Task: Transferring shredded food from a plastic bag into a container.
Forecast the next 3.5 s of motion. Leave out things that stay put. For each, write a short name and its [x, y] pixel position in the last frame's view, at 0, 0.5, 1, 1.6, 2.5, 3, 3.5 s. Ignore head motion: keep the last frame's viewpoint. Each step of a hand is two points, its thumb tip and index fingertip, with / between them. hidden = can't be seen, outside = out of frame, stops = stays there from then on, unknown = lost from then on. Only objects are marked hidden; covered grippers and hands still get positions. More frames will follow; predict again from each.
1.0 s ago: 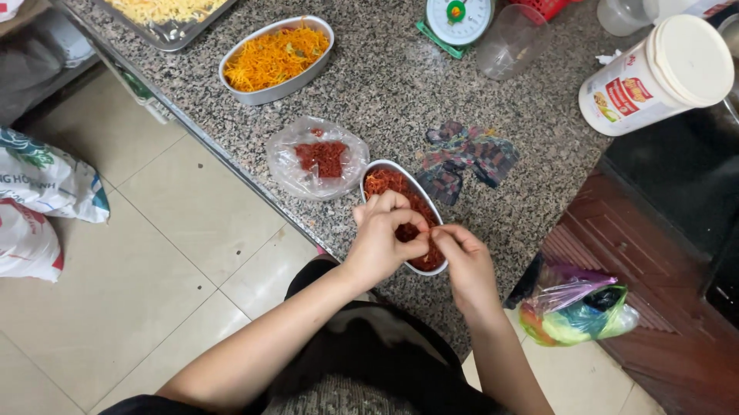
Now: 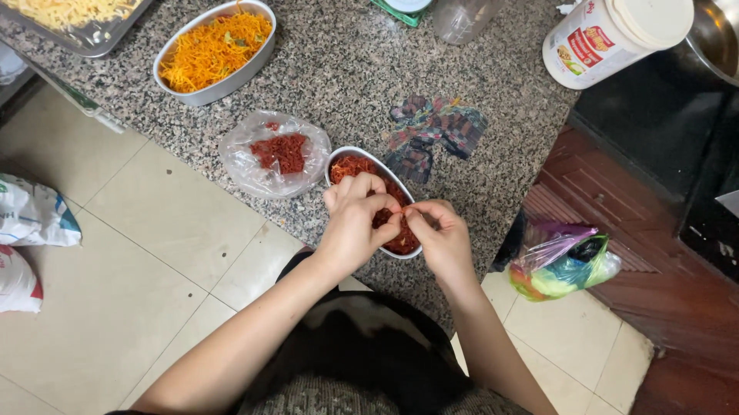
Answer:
pinch of red shredded food: [403, 212] [403, 211] [403, 205] [400, 207] [392, 207] [406, 229] [404, 233]
left hand: [398, 225]/[393, 214] [397, 220]/[394, 211] [396, 210]/[394, 205] [400, 222]/[392, 210] [386, 211]/[388, 219] [376, 217]/[373, 229] [395, 228]/[388, 219]
right hand: [411, 212]/[407, 211] [412, 210]/[406, 213] [417, 209]/[403, 207] [407, 212]/[401, 207] [400, 211]/[396, 205] [404, 235]/[412, 224] [407, 238]/[416, 233]

